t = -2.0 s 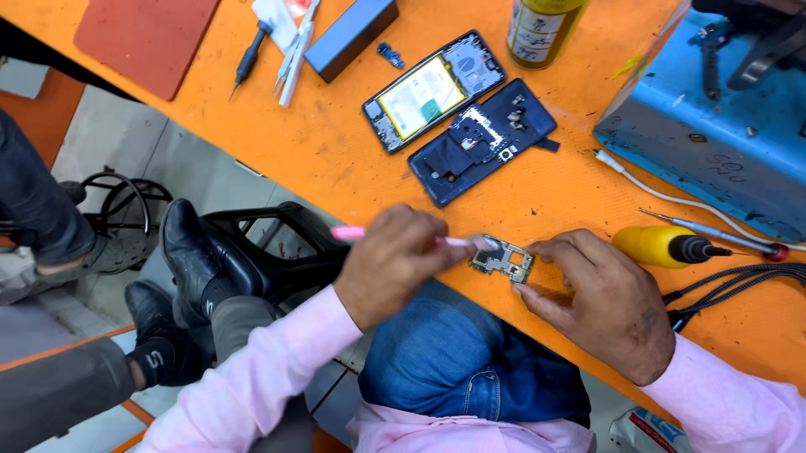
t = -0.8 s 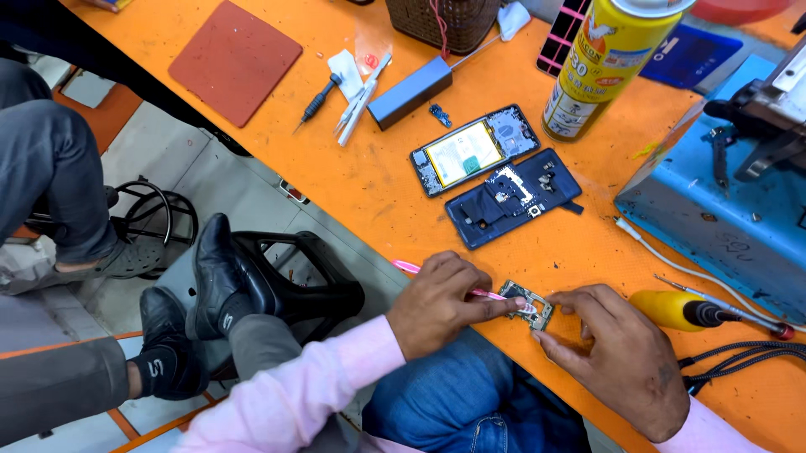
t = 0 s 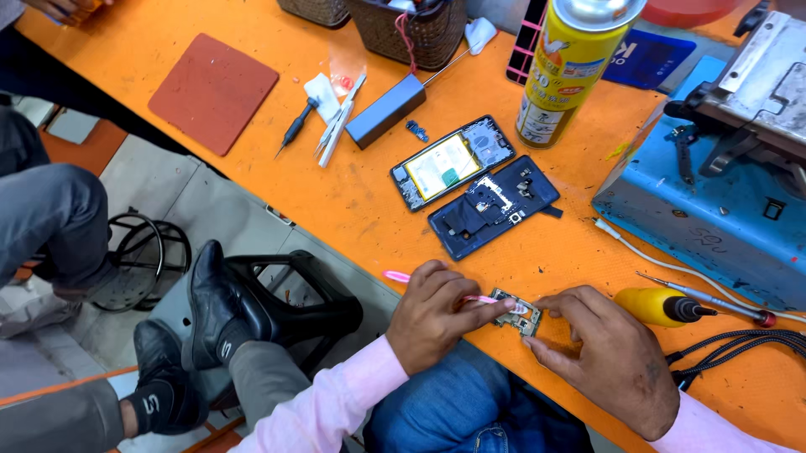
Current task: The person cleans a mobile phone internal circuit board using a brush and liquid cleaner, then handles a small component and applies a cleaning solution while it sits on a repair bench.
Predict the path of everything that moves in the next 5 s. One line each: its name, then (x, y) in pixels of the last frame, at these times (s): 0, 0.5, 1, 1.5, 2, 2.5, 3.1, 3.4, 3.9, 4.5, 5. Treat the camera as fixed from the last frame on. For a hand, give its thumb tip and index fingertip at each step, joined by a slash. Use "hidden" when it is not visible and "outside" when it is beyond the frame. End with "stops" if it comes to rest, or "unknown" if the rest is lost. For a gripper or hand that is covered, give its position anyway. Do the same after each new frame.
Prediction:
pink toothbrush: (456, 292) (436, 283) (441, 277) (462, 292) (421, 257) (430, 281) (439, 303) (436, 284) (439, 280) (432, 285) (441, 298)
left hand: (478, 312)/(516, 305) (452, 306)/(488, 304) (458, 298)/(494, 296) (481, 311)/(508, 307) (445, 285)/(476, 279) (448, 306)/(487, 296) (463, 316)/(493, 308) (462, 317)/(493, 305) (462, 308)/(502, 297) (446, 303)/(491, 289) (461, 308)/(499, 289)

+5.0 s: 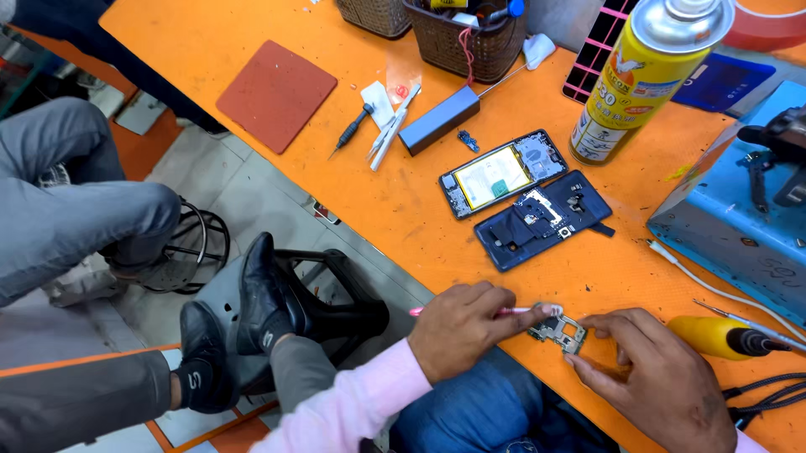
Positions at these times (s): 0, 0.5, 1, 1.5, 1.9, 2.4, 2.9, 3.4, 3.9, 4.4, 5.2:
pink toothbrush: (486, 311) (493, 325) (487, 323) (466, 294) (462, 300) (470, 306) (492, 312) (489, 311) (483, 302) (469, 295) (466, 292)
left hand: (506, 323)/(548, 308) (503, 342)/(542, 334) (509, 343)/(553, 326) (490, 331)/(523, 319) (490, 331)/(528, 322) (485, 336)/(524, 325) (510, 335)/(552, 322) (512, 327)/(550, 322) (509, 331)/(545, 325) (485, 318)/(526, 310) (482, 314)/(527, 308)

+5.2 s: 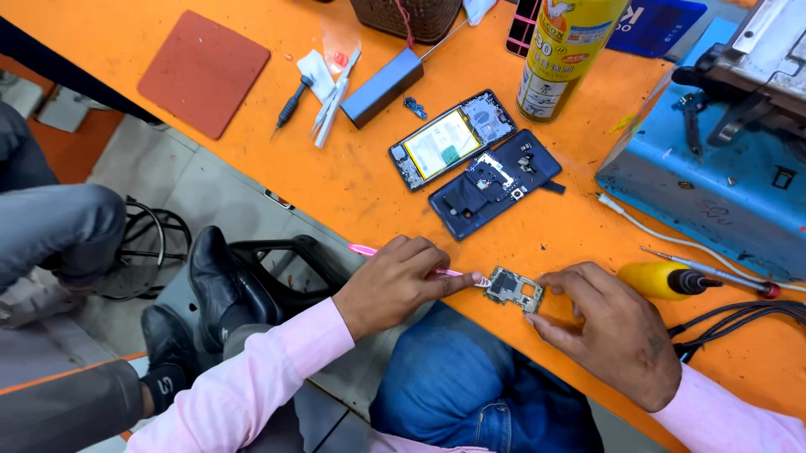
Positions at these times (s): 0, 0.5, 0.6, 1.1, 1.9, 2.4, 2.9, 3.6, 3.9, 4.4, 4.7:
pink toothbrush: (421, 266) (423, 266) (457, 276) (452, 274) (459, 273) (446, 276) (427, 259) (454, 282) (437, 278) (447, 277) (427, 277)
left hand: (440, 285)/(482, 274) (444, 294)/(483, 280) (471, 296)/(508, 282) (475, 296)/(510, 284) (476, 296)/(512, 287) (459, 291)/(502, 290) (441, 282)/(485, 282) (472, 303)/(519, 293) (453, 300)/(501, 292) (462, 296)/(503, 284) (434, 296)/(485, 288)
right hand: (530, 318)/(547, 283) (534, 317)/(547, 282) (531, 323)/(544, 286) (531, 321)/(542, 287) (534, 324)/(538, 286) (528, 321)/(535, 278) (528, 317)/(534, 274) (526, 328)/(531, 290) stops

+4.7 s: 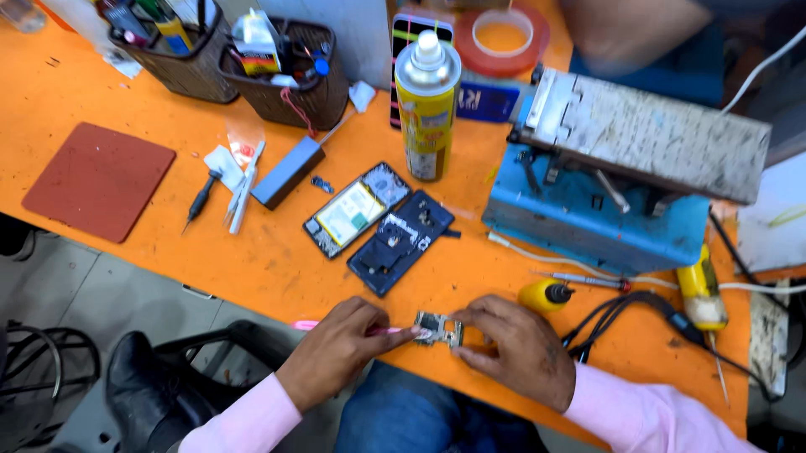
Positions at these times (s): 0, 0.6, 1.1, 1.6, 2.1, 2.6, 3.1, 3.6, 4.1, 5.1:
pink toothbrush: (363, 330) (385, 323) (379, 328) (378, 321) (377, 321) (387, 340) (380, 345) (384, 342) (379, 339) (412, 365)
left hand: (373, 347)/(415, 330) (401, 336)/(433, 319) (405, 340)/(431, 324) (395, 340)/(429, 321) (402, 337)/(428, 314) (413, 341)/(438, 320) (404, 346)/(431, 323) (410, 352)/(436, 319) (402, 349)/(429, 315) (422, 345)/(434, 312)
right hand: (459, 353)/(456, 321) (461, 351)/(456, 317) (460, 352)/(456, 318) (462, 348)/(458, 313) (463, 350)/(458, 310) (459, 349)/(462, 313) (461, 349)/(459, 313) (462, 351)/(457, 311) (462, 350)/(459, 315) (545, 309)/(551, 279)

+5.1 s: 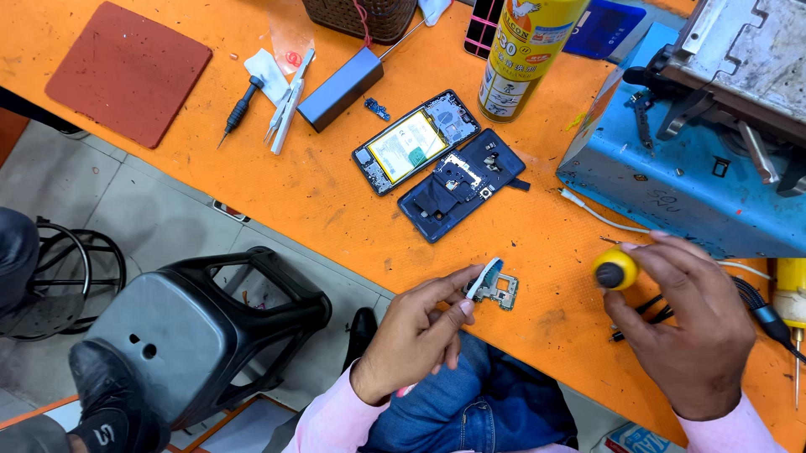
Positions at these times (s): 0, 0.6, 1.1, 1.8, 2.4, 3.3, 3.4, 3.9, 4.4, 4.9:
pink toothbrush: (453, 325) (454, 334) (458, 320) (460, 333) (461, 323) (460, 334) (457, 333) (453, 334) (458, 332) (470, 327)
yellow squeeze bottle with black nozzle: (615, 269) (592, 247) (600, 263) (608, 260) stops
left hand: (468, 306)/(481, 271) (468, 308)/(488, 277) (464, 315)/(488, 274) (464, 329)/(492, 286) (461, 334)/(497, 290) (465, 338)/(499, 295) (463, 338)/(497, 295) (470, 335)/(499, 298) (473, 340)/(486, 296) (481, 334)/(499, 290)
right hand: (614, 283)/(633, 251) (597, 267)/(589, 240) (591, 283)/(616, 243) (590, 284)/(622, 243) (586, 283)/(616, 244) (640, 425)/(647, 412) (623, 414)/(627, 401) (523, 333)/(518, 314) (522, 330)/(514, 304) (521, 330)/(514, 305)

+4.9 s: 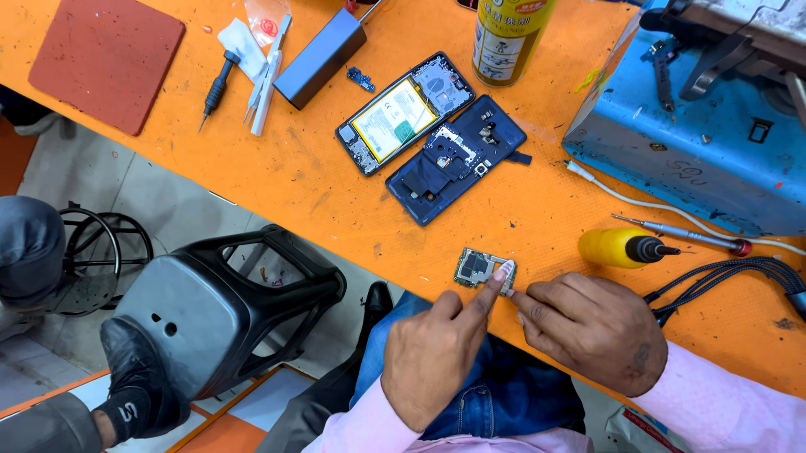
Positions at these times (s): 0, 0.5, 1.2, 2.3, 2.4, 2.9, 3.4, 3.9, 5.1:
pink toothbrush: (469, 320) (474, 327) (474, 321) (451, 316) (445, 320) (440, 313) (418, 295) (430, 289) (426, 297)
left hand: (481, 326)/(500, 281) (481, 329)/(507, 278) (475, 325)/(501, 276) (464, 322)/(497, 288) (466, 321)/(497, 288) (445, 315)/(485, 285) (442, 305)/(471, 281) (451, 305)/(479, 280) (452, 305)/(476, 285)

